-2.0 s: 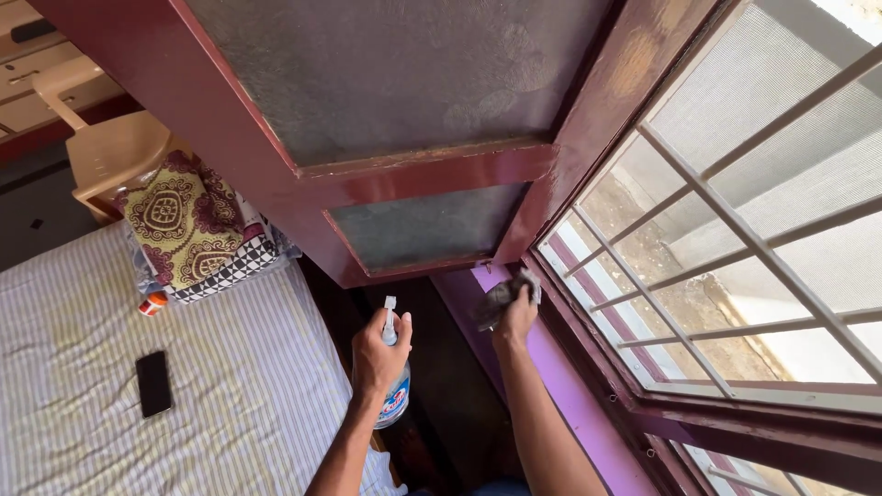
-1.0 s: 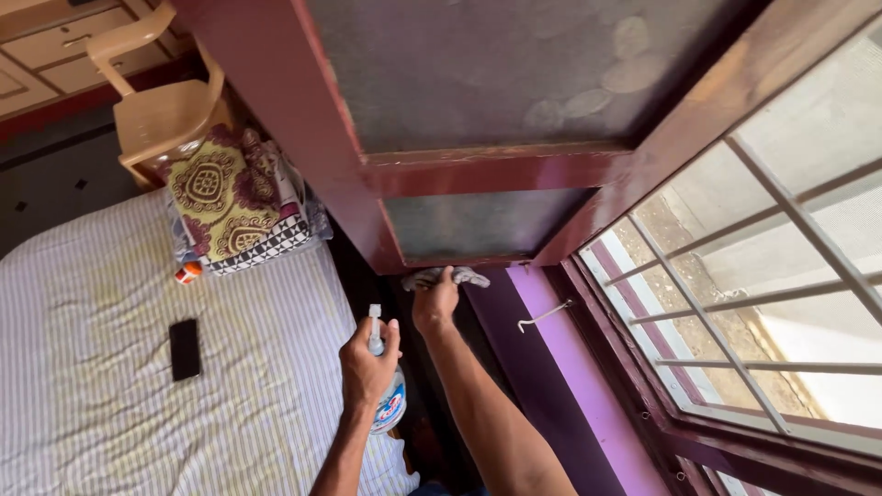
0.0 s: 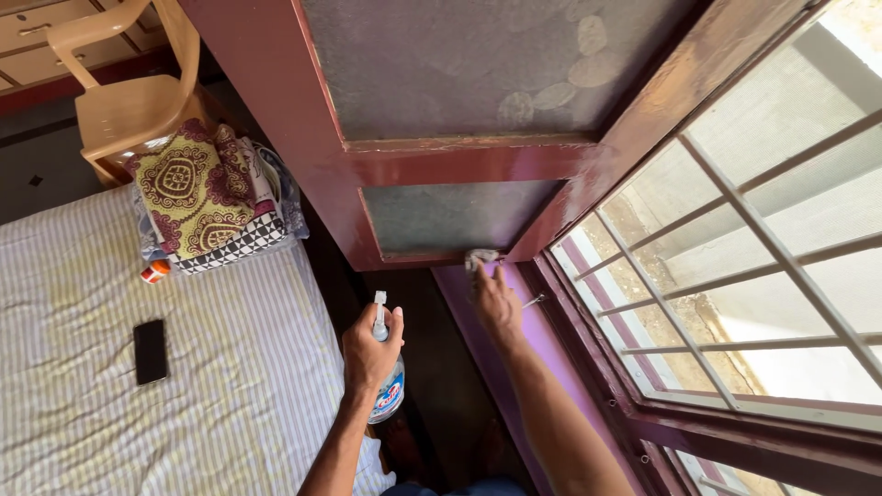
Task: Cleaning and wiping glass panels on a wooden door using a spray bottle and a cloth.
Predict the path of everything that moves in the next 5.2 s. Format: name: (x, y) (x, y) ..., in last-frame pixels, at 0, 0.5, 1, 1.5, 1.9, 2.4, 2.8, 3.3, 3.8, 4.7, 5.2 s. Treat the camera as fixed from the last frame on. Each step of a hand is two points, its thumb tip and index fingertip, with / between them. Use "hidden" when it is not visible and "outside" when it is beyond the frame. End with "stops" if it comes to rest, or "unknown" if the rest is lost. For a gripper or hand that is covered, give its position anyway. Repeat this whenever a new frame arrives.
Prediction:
clear spray bottle with blue label: (386, 372) (420, 363) (501, 309) (442, 322) (352, 347) (329, 358) (322, 357) (352, 348) (349, 345) (299, 353) (295, 353)
grey checked cloth: (481, 265) (536, 275) (651, 248) (654, 213) (608, 135) (515, 141) (395, 155) (474, 221) (627, 163) (379, 178) (352, 133)
left hand: (401, 310)/(392, 325) (447, 295)/(432, 311) (571, 212)/(539, 228) (504, 208)/(473, 227) (374, 227)/(362, 248) (346, 247)/(331, 268) (336, 248)/(326, 270) (370, 238)/(359, 260) (374, 235)/(358, 258) (304, 245)/(299, 266) (296, 246)/(290, 269)
right hand: (478, 281)/(475, 257) (575, 260)/(553, 249) (676, 243)/(676, 223) (662, 205)/(668, 186) (585, 166)/(605, 122) (497, 162)/(511, 129) (391, 192)/(384, 143) (523, 183)/(481, 179) (626, 163)/(682, 142) (355, 216)/(340, 171) (339, 190)/(335, 160)

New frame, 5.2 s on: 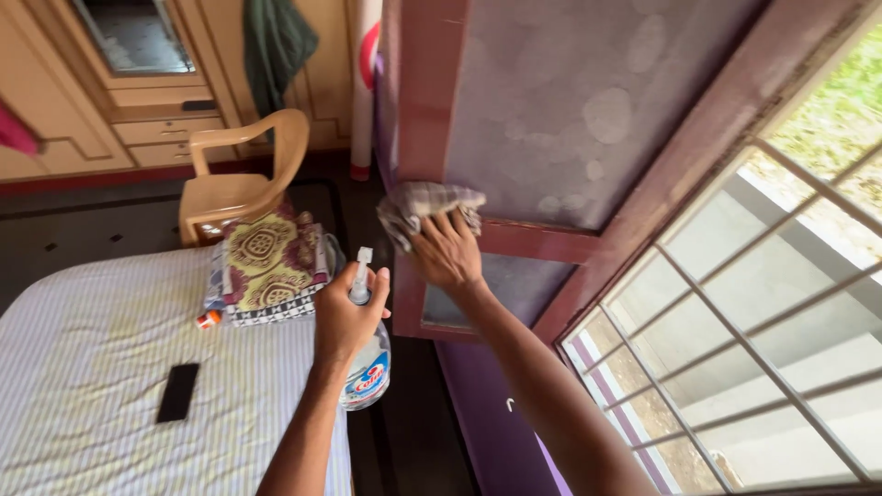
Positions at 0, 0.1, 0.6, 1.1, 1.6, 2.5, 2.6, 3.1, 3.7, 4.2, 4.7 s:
clear spray bottle with blue label: (367, 354) (374, 350) (421, 351) (550, 348) (519, 393) (473, 355) (467, 367) (401, 383) (388, 345) (386, 358) (396, 364)
grey checked cloth: (429, 211) (429, 213) (525, 263) (630, 233) (577, 287) (580, 327) (578, 329) (523, 308) (454, 276) (440, 320) (480, 334)
left hand: (387, 272)/(377, 290) (396, 270)/(386, 286) (453, 276)/(441, 291) (601, 287)/(579, 297) (550, 328)/(537, 339) (513, 307)/(499, 313) (507, 318)/(495, 323) (426, 336)/(415, 345) (411, 310)/(403, 316) (405, 321)/(395, 331) (418, 325)/(408, 335)
right hand: (410, 249)/(412, 228) (406, 250)/(413, 233) (497, 294)/(505, 285) (591, 253)/(610, 224) (550, 315)/(553, 288) (554, 336)/(570, 314) (551, 340)/(569, 316) (498, 322)/(504, 302) (424, 297)/(425, 274) (421, 344)/(427, 339) (466, 360)/(466, 348)

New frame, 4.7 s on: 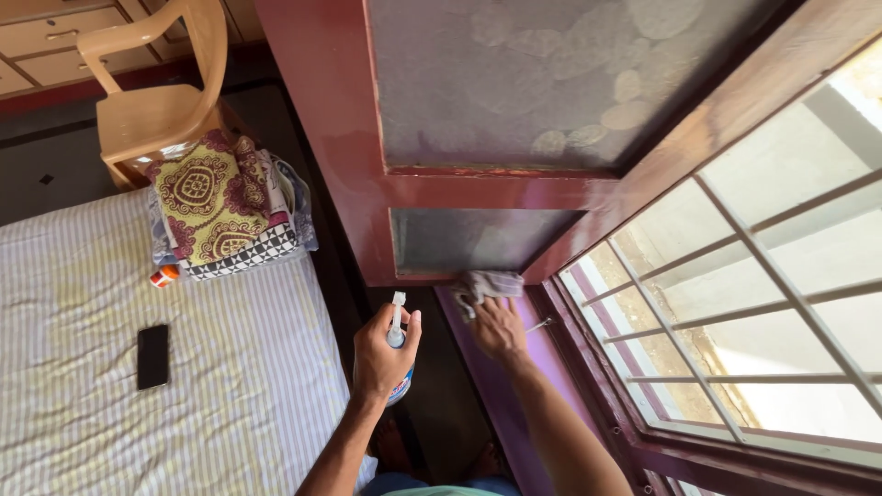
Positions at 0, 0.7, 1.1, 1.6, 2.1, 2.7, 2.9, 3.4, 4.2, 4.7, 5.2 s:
clear spray bottle with blue label: (397, 362) (433, 367) (403, 376) (380, 377) (356, 380) (363, 376) (386, 365) (445, 350) (381, 376) (346, 392) (327, 398)
grey checked cloth: (488, 288) (540, 227) (511, 268) (471, 222) (430, 251) (444, 270) (469, 239) (560, 231) (496, 289) (428, 282) (435, 182)
left hand: (418, 313)/(407, 326) (457, 310)/(443, 322) (425, 314)/(413, 327) (397, 316)/(387, 328) (370, 319)/(361, 331) (377, 316)/(367, 329) (403, 307)/(393, 319) (470, 295)/(457, 305) (398, 319)/(388, 333) (355, 335)/(348, 348) (333, 340)/(327, 356)
right hand: (474, 318)/(474, 304) (506, 251)/(517, 222) (501, 295)/(501, 269) (432, 248)/(442, 211) (401, 278)/(405, 252) (425, 298)/(424, 275) (441, 263)/(439, 233) (536, 244)/(547, 215) (466, 302)/(478, 275) (411, 296)/(414, 275) (403, 219)/(403, 181)

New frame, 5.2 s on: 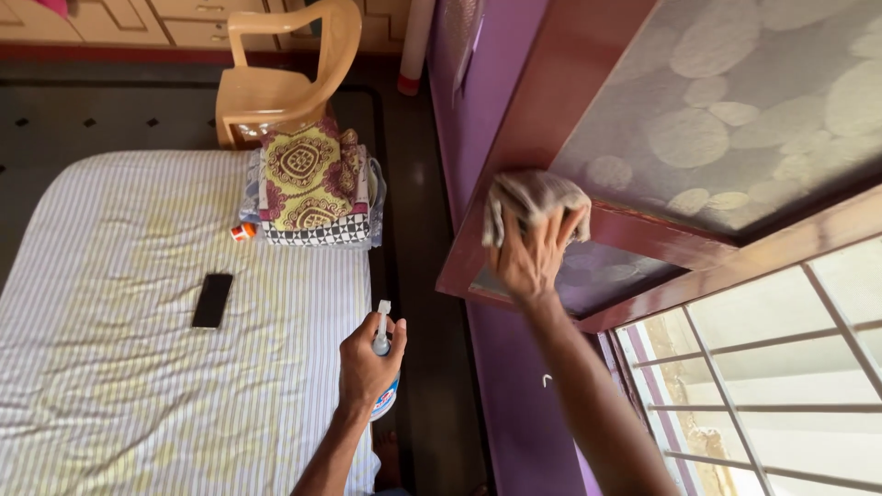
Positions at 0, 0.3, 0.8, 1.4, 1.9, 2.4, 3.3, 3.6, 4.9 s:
clear spray bottle with blue label: (384, 376) (376, 380) (351, 379) (399, 359) (452, 353) (496, 346) (460, 353) (467, 351) (476, 343)
grey checked cloth: (536, 204) (482, 229) (460, 285) (472, 252) (512, 187) (588, 209) (564, 223) (540, 218) (597, 202)
left hand: (403, 324)/(392, 337) (392, 325)/(379, 339) (364, 331)/(353, 343) (419, 303)/(409, 313) (484, 292)/(469, 303) (533, 291)/(517, 301) (492, 293)/(478, 302) (499, 292)/(485, 299) (508, 284)/(493, 295)
right hand: (495, 230)/(507, 196) (452, 255)/(452, 229) (461, 312)/(438, 289) (478, 279)/(465, 253) (504, 227)/(502, 185) (574, 241)/(587, 204) (514, 249)/(534, 210) (511, 252)/(520, 221) (542, 214)/(562, 174)

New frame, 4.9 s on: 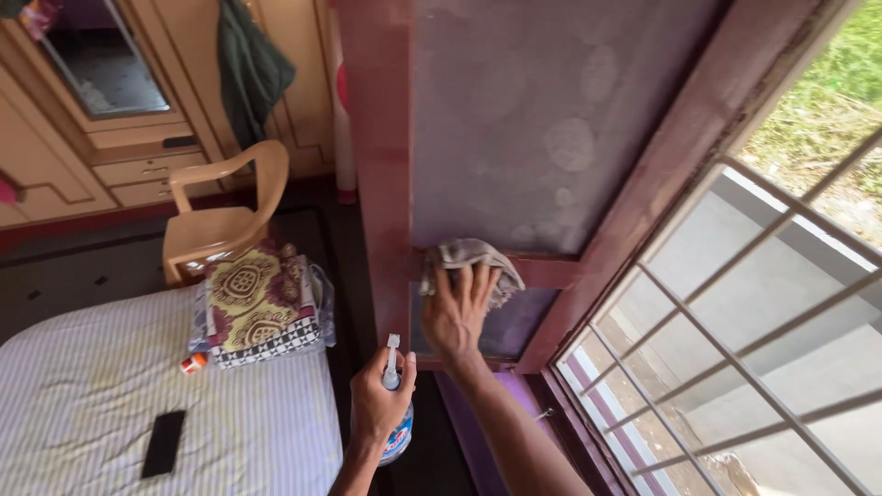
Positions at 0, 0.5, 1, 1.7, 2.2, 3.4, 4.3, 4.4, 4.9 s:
clear spray bottle with blue label: (395, 416) (359, 425) (352, 407) (388, 407) (402, 407) (397, 402) (373, 420) (371, 421) (359, 424)
grey checked cloth: (471, 269) (415, 269) (406, 159) (489, 290) (540, 308) (533, 307) (503, 367) (495, 368) (409, 364)
left hand: (414, 354)/(404, 368) (374, 360)/(366, 374) (365, 344)/(360, 357) (405, 346)/(396, 357) (422, 349)/(412, 362) (417, 350)/(408, 362) (391, 369)/(382, 380) (389, 371)/(381, 382) (376, 372)/(368, 380)
right hand: (433, 288)/(436, 253) (381, 305)/(377, 271) (366, 210)/(356, 162) (460, 317)/(464, 297) (503, 314)/(526, 291) (501, 326)/(503, 295) (479, 382)/(487, 357) (473, 381)/(483, 358) (387, 384)/(402, 361)

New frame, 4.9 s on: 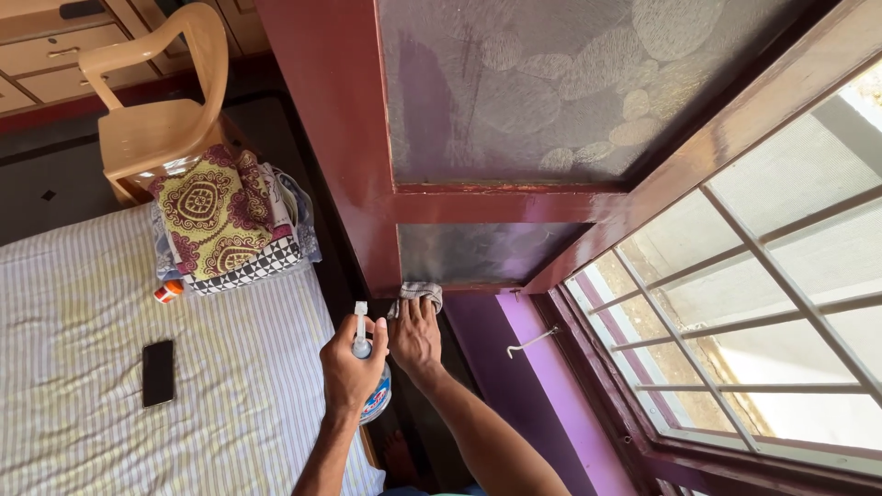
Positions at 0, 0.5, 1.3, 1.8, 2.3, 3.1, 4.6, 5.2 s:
clear spray bottle with blue label: (371, 380) (394, 372) (422, 361) (367, 374) (339, 395) (587, 360) (625, 341) (584, 341)
grey checked cloth: (416, 296) (495, 328) (495, 319) (415, 310) (388, 315) (658, 423) (642, 206) (688, 178)
left hand: (384, 322)/(375, 331) (410, 315)/(401, 324) (440, 309)/(431, 316) (378, 321)/(369, 332) (345, 334)/(337, 346) (630, 367)/(598, 338) (692, 255)/(645, 265) (632, 243)/(621, 261)
right hand: (394, 318)/(409, 294) (541, 318)/(519, 305) (522, 312)/(512, 303) (436, 301)/(423, 290) (423, 311)/(406, 305) (674, 417)/(661, 396) (635, 212)/(624, 199) (650, 208)/(674, 168)

